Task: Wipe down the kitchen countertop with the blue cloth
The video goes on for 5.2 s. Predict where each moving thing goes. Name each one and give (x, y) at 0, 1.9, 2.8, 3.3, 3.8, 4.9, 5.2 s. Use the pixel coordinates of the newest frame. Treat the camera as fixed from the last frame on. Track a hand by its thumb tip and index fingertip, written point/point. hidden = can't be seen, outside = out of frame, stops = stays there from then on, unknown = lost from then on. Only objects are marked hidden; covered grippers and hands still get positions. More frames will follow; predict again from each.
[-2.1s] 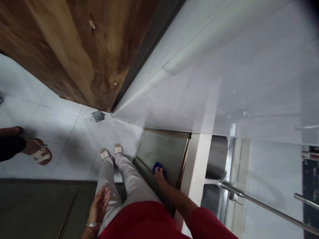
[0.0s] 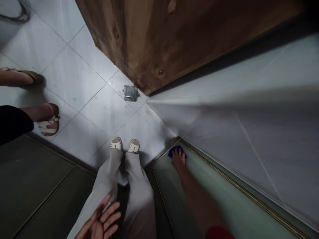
blue cloth: (177, 152) hidden hidden hidden outside hidden hidden

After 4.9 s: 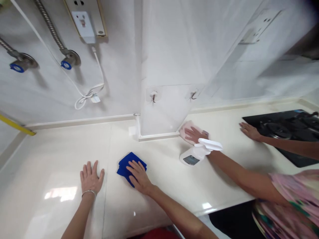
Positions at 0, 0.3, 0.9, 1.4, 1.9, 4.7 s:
blue cloth: (131, 167) (132, 168) (128, 164) (127, 136) (130, 124) (149, 163)
left hand: (102, 169)/(96, 161) (108, 168)/(105, 161) (135, 168)/(131, 156) (131, 136)/(131, 130) (134, 122)/(135, 119) (146, 158)/(141, 150)
right hand: (131, 177)/(127, 168) (172, 195)/(165, 187) (178, 199)/(172, 189) (176, 197)/(172, 188) (178, 195)/(172, 184) (181, 200)/(178, 190)

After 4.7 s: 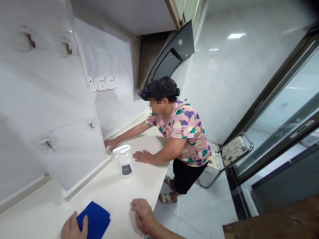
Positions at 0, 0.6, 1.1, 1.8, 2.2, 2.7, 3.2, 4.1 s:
blue cloth: (94, 221) (86, 233) outside outside outside outside outside outside
left hand: (84, 218)/(76, 215) (77, 221)/(74, 227) outside outside/(77, 227) outside outside outside outside
right hand: (139, 218)/(130, 212) (140, 217)/(132, 216) (140, 218)/(132, 217) stops

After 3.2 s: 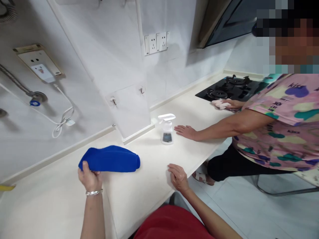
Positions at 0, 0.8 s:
blue cloth: (110, 160) (109, 173)
left hand: (87, 162)/(89, 166) (91, 175)/(84, 173)

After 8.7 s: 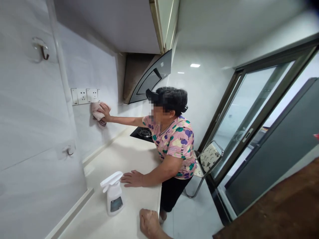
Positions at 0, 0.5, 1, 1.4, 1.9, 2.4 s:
right hand: (144, 217)/(142, 220) (146, 219)/(142, 221) (147, 223)/(146, 227) (146, 226)/(146, 229) (144, 229)/(140, 224) (141, 228)/(139, 222)

